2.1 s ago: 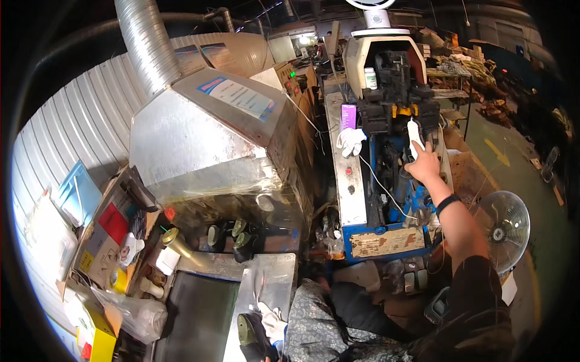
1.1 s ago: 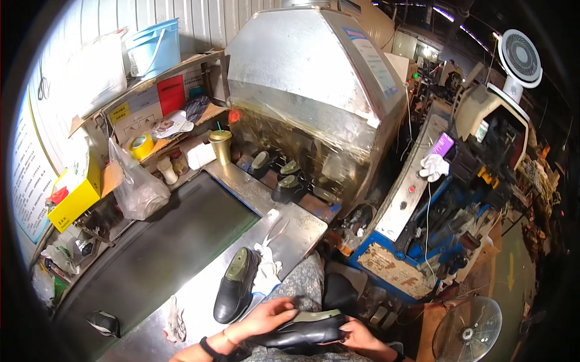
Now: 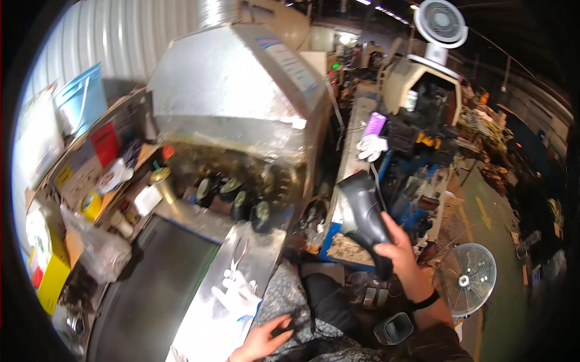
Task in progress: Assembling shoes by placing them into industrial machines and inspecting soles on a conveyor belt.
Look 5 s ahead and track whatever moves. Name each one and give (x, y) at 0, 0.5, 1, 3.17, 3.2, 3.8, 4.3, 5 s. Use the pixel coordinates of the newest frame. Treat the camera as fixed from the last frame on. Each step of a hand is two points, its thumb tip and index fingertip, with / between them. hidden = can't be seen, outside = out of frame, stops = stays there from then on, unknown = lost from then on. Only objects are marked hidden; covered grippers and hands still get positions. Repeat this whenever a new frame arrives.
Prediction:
black leather shoe on green last: (367, 217) (429, 160) (426, 159) (426, 153) (426, 152) (426, 146) (433, 159) (433, 159)
black leather shoe on green last: outside outside outside outside outside outside outside (140, 337)
left hand: (289, 334)/(287, 321) (272, 333)/(274, 333) (272, 331)/(274, 336) (270, 321)/(271, 327) (269, 321)/(270, 328) (263, 333)/(264, 332) outside (136, 338)/(136, 344)
right hand: (378, 249)/(381, 215) (422, 178)/(429, 162) (422, 181)/(428, 165) (417, 172)/(426, 154) (417, 170)/(425, 152) (423, 160)/(430, 144) (355, 286)/(353, 282) (336, 288)/(333, 284)

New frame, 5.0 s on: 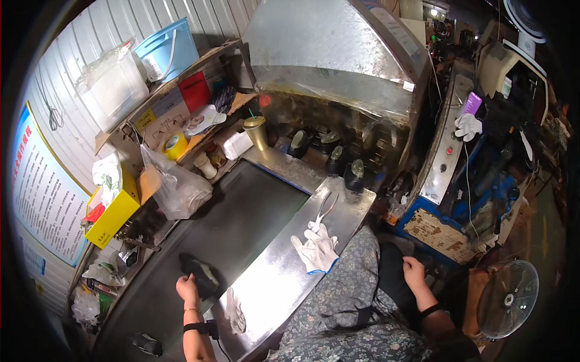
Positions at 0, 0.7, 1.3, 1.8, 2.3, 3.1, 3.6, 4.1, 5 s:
black leather shoe on green last: (199, 274) (387, 284) (363, 280) (362, 277) (366, 283) (362, 281) (372, 282) (368, 277) (357, 263)
left hand: (192, 275)/(190, 281) (380, 311)/(367, 292) (362, 255)/(356, 239) (357, 245)/(367, 248) (354, 251)/(365, 253) (361, 270)/(358, 254) (361, 268)/(358, 254) (342, 247)/(350, 238) (350, 290)/(343, 273)
right hand: (406, 263)/(405, 258) (390, 278)/(401, 254) (379, 283)/(377, 280) (356, 263)/(357, 251) (370, 273)/(370, 260) (368, 276)/(369, 284) (378, 274)/(375, 280) (366, 271)/(369, 260) (373, 257)/(370, 246)

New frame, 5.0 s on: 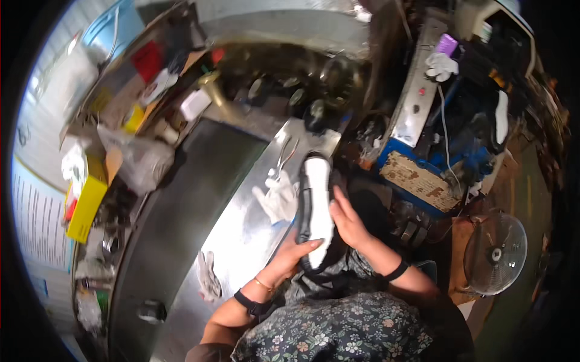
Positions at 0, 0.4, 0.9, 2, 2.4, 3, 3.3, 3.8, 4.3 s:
black leather shoe on green last: (499, 119) (501, 107) (474, 127) (330, 112) stops
black leather shoe on green last: (316, 210) (263, 212) (262, 215) (256, 201) (244, 205) (492, 110) (509, 106) (509, 104) (508, 90)
left hand: (316, 241)/(309, 222) (276, 262)/(271, 246) (340, 236)/(340, 224) (274, 223)/(244, 204) (246, 211)/(244, 202) (304, 259)/(304, 244) (302, 248)/(303, 237) (311, 258)/(311, 247) (316, 256)/(315, 247)
right hand: (338, 203)/(336, 192) (484, 121)/(499, 109) (459, 175)/(483, 151) (322, 121)/(337, 105) (320, 157)/(327, 141) (477, 149)/(493, 120) (501, 137)/(510, 110) (486, 128)/(498, 113) (488, 115)/(495, 99)

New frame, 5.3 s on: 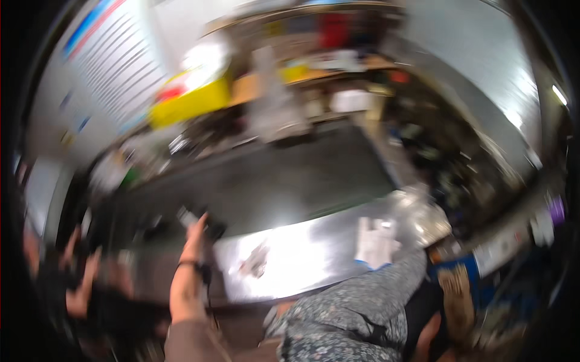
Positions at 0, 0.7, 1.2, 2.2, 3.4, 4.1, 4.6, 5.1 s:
black leather shoe on green last: (201, 223) (294, 181) (394, 329) (422, 290) (400, 299) (393, 284) (355, 231) (363, 238)
left hand: (209, 215)/(209, 217) (271, 212)/(274, 210) (407, 267)/(408, 275) (404, 283)/(414, 261) (399, 267)/(406, 261) (379, 293)/(377, 268) (338, 270)/(339, 243) (359, 287)/(363, 273)
right hand: (433, 315)/(435, 312) (419, 269)/(425, 258) (394, 294)/(400, 281) (402, 299)/(404, 291) (401, 294)/(406, 284) (397, 286)/(407, 277) (515, 279)/(516, 276) unknown

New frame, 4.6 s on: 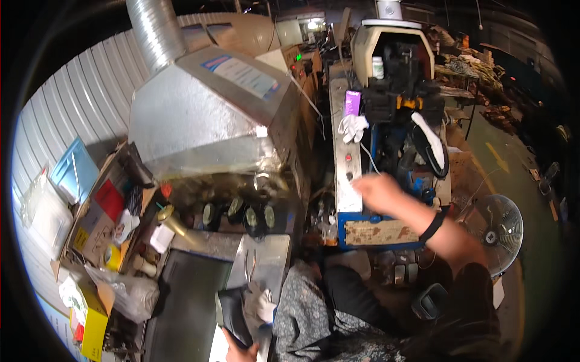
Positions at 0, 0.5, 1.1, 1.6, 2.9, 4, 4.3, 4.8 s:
black leather shoe on green last: (429, 145) (417, 138) (301, 315) (315, 264) (274, 221) stops
black leather shoe on green last: (235, 317) (239, 316) (239, 319) (230, 314) hidden (429, 121) (428, 128) (421, 127)
left hand: (258, 344)/(237, 332) (278, 338)/(271, 329) (279, 309)/(289, 302) (252, 332)/(243, 324) (274, 308)/(269, 300) (298, 324)/(295, 315) (297, 328)/(294, 320) (293, 331)/(292, 324)
right hand: (359, 193)/(359, 189) (421, 175)/(425, 149) (323, 308)/(311, 296) (342, 263)/(337, 257) (268, 238)/(285, 217) (426, 160)/(430, 128) (426, 159)/(428, 132) (423, 156)/(422, 129)

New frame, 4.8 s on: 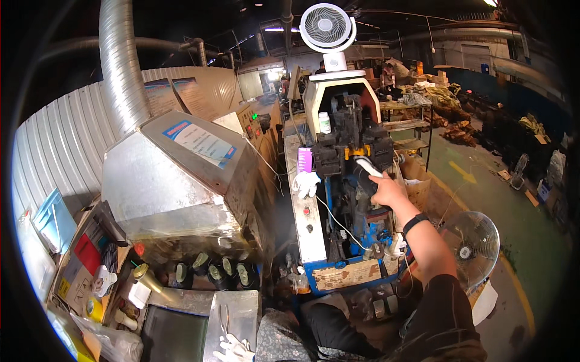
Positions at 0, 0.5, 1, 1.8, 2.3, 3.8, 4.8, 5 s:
black leather shoe on green last: (368, 175) (364, 178) (365, 179) (360, 168) (359, 160) (362, 157) (362, 164) (368, 175)
right hand: (375, 200)/(371, 175) (364, 209)/(365, 187) (364, 210)/(366, 188) (359, 194)/(361, 174) (357, 183)/(359, 163) (359, 172)/(361, 153) (369, 182)/(373, 159) (375, 194)/(380, 168)

